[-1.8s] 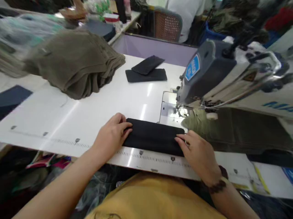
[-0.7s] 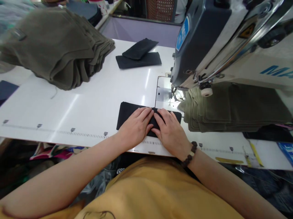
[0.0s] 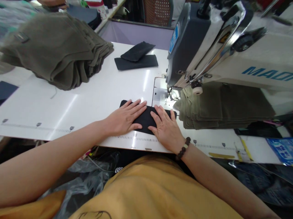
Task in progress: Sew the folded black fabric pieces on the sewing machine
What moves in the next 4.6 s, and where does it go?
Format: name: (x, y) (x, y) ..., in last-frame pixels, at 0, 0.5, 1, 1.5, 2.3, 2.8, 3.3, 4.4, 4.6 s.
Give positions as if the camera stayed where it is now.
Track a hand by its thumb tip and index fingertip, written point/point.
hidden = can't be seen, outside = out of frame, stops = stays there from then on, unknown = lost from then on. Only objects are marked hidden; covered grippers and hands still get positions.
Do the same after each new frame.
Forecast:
folded black fabric piece: (147, 119) (146, 118) (157, 95) (161, 91) (162, 88) (160, 84) (161, 84) (159, 84) (158, 83)
left hand: (142, 127)/(146, 107) (134, 125)/(137, 111) (161, 104)/(163, 98) (165, 104)/(165, 96) (165, 102)/(165, 94) (165, 101)/(165, 93) (165, 101)/(165, 94) (165, 102)/(165, 104) (165, 100)/(165, 101)
right hand: (149, 126)/(151, 113) (149, 126)/(152, 112) (169, 117)/(167, 115) (172, 111)/(170, 107) (171, 110)/(169, 105) (170, 109)/(169, 104) (171, 109)/(169, 104) (171, 110)/(170, 106) (170, 109)/(170, 104)

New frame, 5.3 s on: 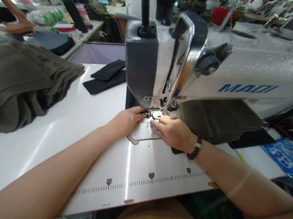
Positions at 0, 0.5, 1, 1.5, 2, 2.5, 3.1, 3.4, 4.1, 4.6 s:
folded black fabric piece: (132, 100) (128, 99) (117, 133) (116, 127) (117, 115) (117, 109) (115, 105) (97, 95) (132, 115) (136, 111)
left hand: (145, 118)/(148, 116) (145, 121)/(147, 117) (147, 141)/(147, 142) (143, 136)/(145, 140) (137, 128)/(145, 124) (139, 120)/(146, 115) (121, 116)/(130, 104) (76, 96)/(90, 74) (139, 132)/(145, 127) (146, 127)/(149, 122)
right hand: (154, 131)/(152, 124) (154, 131)/(152, 124) (155, 139)/(155, 135) (152, 142)/(153, 136) (152, 132)/(151, 123) (152, 132)/(151, 122) (153, 132)/(150, 124) (153, 132)/(150, 125) (154, 133)/(150, 130) (155, 132)/(151, 128)

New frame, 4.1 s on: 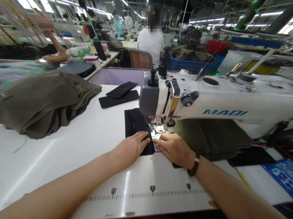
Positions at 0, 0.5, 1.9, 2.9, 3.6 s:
folded black fabric piece: (138, 129) (142, 126) (142, 124) (142, 123) (138, 117)
left hand: (143, 145)/(149, 140) (150, 140)/(152, 136) (150, 138)/(153, 134) (149, 144)/(151, 143) (148, 135)/(151, 132)
right hand: (157, 146)/(153, 143) (157, 145)/(154, 142) (157, 144)/(154, 138) (155, 147)/(154, 143) (154, 145)/(154, 136)

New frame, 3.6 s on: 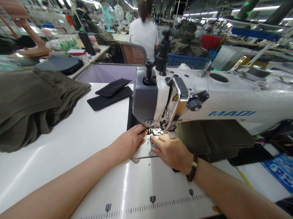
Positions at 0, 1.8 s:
folded black fabric piece: (133, 119) (116, 144)

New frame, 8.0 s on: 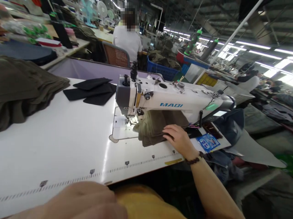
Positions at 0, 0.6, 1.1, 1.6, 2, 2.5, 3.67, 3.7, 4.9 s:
olive fabric piece with black backing: (168, 121) (168, 121) (167, 122) (166, 121) (166, 120) (166, 122) (163, 134) (163, 134) hidden
right hand: (166, 136)/(164, 133) (163, 131)/(163, 132) (162, 128)/(163, 132) (166, 129)/(168, 134) (164, 129)/(164, 132) (164, 132)/(163, 134) (160, 152)/(156, 153) (163, 150)/(158, 150) unknown

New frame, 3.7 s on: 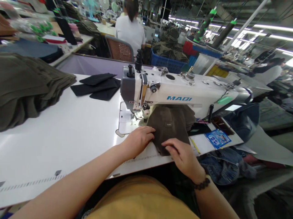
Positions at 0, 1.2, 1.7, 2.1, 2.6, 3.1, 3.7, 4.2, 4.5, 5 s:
olive fabric piece with black backing: (170, 128) hidden hidden (95, 156) (106, 151) (105, 148) (109, 141) (105, 141) stops

